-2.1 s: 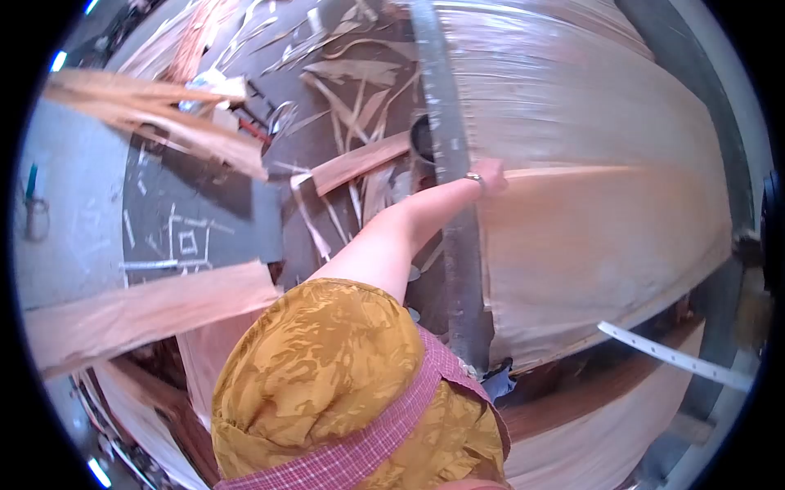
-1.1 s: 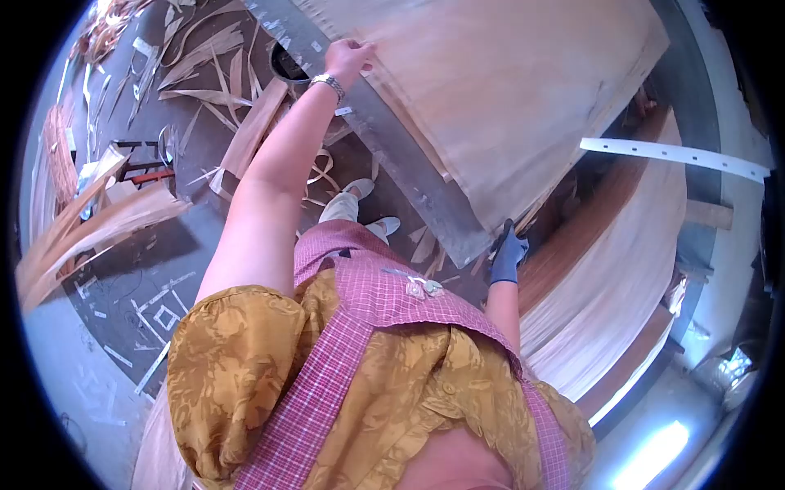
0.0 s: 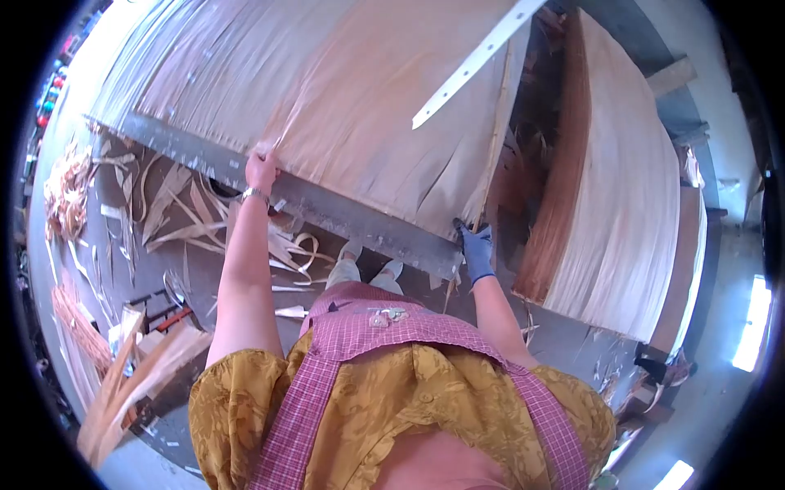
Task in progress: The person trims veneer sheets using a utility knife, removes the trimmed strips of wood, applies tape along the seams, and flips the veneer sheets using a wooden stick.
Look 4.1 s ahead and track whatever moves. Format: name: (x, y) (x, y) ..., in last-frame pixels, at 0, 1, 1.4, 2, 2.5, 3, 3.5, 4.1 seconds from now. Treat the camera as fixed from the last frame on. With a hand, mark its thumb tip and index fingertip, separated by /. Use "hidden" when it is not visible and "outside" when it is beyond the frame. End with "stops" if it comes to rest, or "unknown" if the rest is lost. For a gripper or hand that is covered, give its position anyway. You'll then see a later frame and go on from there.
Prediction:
utility knife: (461, 228) (492, 244) (561, 279) (572, 204) (417, 118) (379, 131) (373, 129) (367, 128)
long thin wooden stick: (503, 120) (525, 131) (600, 229) (632, 181) hidden hidden hidden hidden
wide peach veneer sheet: (362, 80) (415, 52) (415, 52) (415, 52) (415, 52) (415, 52) (400, 52) (402, 58)
left hand: (273, 151)/(269, 160) (373, 176)/(371, 155) (428, 190)/(420, 165) (432, 182)/(417, 156) (416, 174)/(391, 173) (401, 163)/(377, 166) (361, 187)/(349, 203) (390, 165)/(392, 166)
right hand: (456, 223)/(479, 224) (483, 234)/(480, 243) (561, 275)/(557, 281) (567, 204)/(568, 201) (427, 118)/(423, 114) (387, 129)/(385, 123) (384, 127)/(382, 122) (380, 125)/(380, 123)

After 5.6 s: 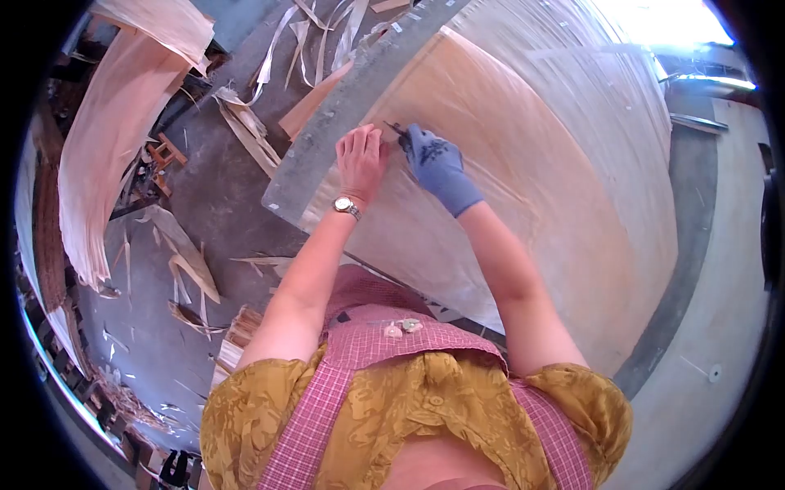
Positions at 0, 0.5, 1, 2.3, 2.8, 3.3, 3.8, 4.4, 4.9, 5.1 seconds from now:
utility knife: (400, 134) (383, 129) (454, 177) (576, 303) (600, 328) (602, 330) (616, 331) (622, 341) (625, 348) (627, 351)
left hand: (385, 146)/(380, 131) (382, 145)/(380, 128) (388, 146)/(389, 128) (553, 300)/(568, 284) (563, 288)/(571, 273) (597, 333)/(607, 321) (595, 336)/(608, 320) (621, 340)/(628, 333) (614, 343)/(624, 333) (613, 342)/(623, 332)
right hand: (408, 143)/(415, 137) (397, 138)/(398, 128) (463, 192)/(465, 185) (575, 310)/(575, 304) (599, 334)/(599, 329) (601, 335)/(601, 328) (615, 335)/(615, 330) (621, 344)/(621, 341) (625, 351)/(625, 348) (627, 354)/(627, 352)

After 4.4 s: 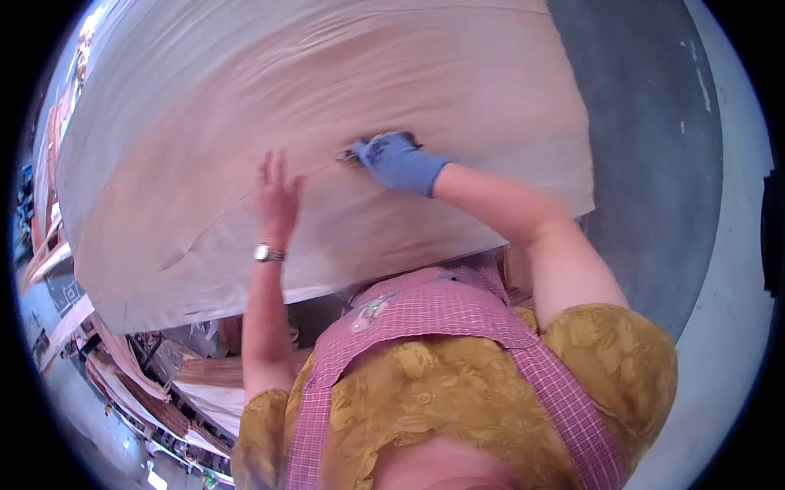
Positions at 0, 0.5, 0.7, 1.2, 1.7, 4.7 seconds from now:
utility knife: (350, 156) (506, 118) (553, 112) (584, 74) (484, 5) hidden
wide peach veneer sheet: (307, 98) (307, 98) (307, 98) (307, 98) (346, 96) hidden
left hand: (299, 178)/(279, 151) (327, 186)/(303, 150) (325, 186)/(305, 148) (328, 190)/(308, 153) (340, 181)/(310, 145) unknown
right hand: (371, 159)/(367, 150) (521, 121)/(517, 115) (566, 117)/(561, 111) (585, 84)/(582, 70) (484, 10)/(483, 2) unknown

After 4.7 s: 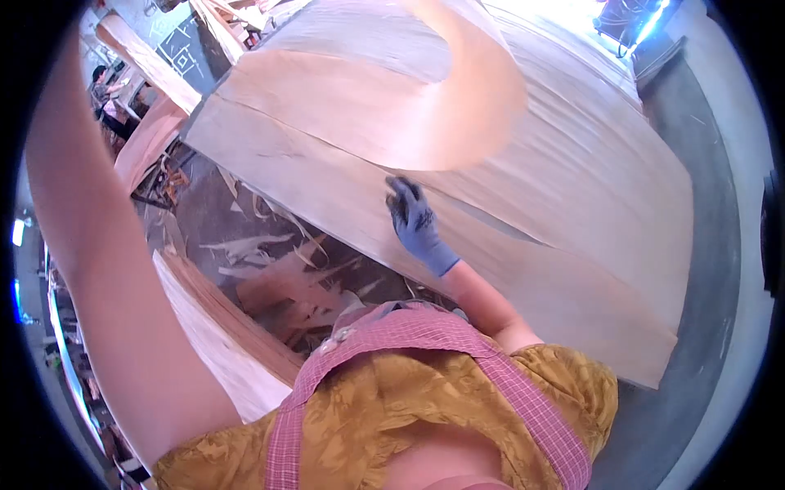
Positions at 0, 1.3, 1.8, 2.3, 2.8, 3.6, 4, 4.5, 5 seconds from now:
wide peach veneer sheet: hidden (151, 102) (132, 72) (104, 42) (100, 36) (113, 25) (120, 19) (117, 26) (115, 27)

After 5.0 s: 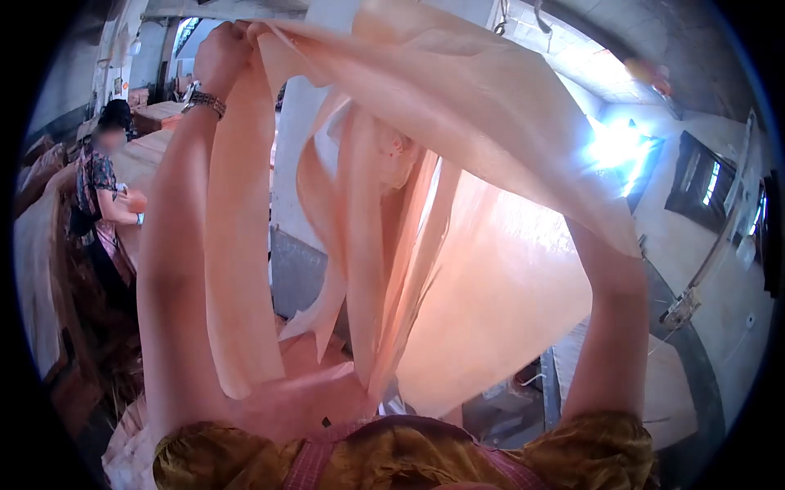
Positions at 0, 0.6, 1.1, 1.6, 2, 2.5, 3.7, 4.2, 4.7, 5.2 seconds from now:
utility knife: hidden hidden outside outside (459, 8) (441, 27) (573, 398) (629, 476) hidden hidden
wide peach veneer sheet: (503, 147) (547, 168) (561, 169) (526, 170) (524, 179) (510, 225) (420, 304) stops
narrow peach veneer strip: (365, 233) (365, 233) (365, 233) (365, 233) (451, 21) (430, 33) (494, 410) outside outside (662, 449)
left hand: (242, 35)/(231, 34) outside outside outside outside outside (435, 376)/(436, 345) outside (637, 463)/(634, 466) (715, 413)/(715, 409)
right hand: (478, 5)/outside outside outside outside (476, 3)/outside (471, 43)/(468, 25) (562, 395)/(562, 393) (625, 474)/(625, 472) unknown

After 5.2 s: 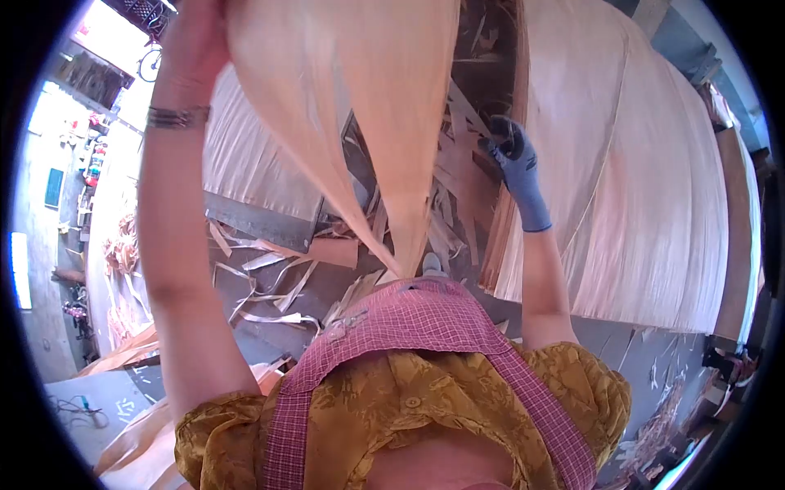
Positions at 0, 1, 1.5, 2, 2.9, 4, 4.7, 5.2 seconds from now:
utility knife: (500, 131) (445, 110) (456, 7) outside (328, 1) (345, 12) (357, 7) (360, 5)
narrow peach veneer strip: (343, 49) (224, 42) (240, 88) (221, 132) (296, 142) (319, 174) (332, 144) (328, 142)
left hand: outside (63, 124)/(70, 123) (144, 39)/(150, 39) (122, 196)/(128, 191) (182, 306)/(170, 318) (286, 191)/(293, 197) (284, 200)/(288, 207) (274, 199)/(277, 199)
right hand: (480, 145)/(493, 122) (430, 118)/(433, 113) (456, 12)/(455, 9) outside (335, 15)/(320, 2) (347, 7)/(338, 8) (359, 12)/(350, 6) (368, 14)/(353, 8)

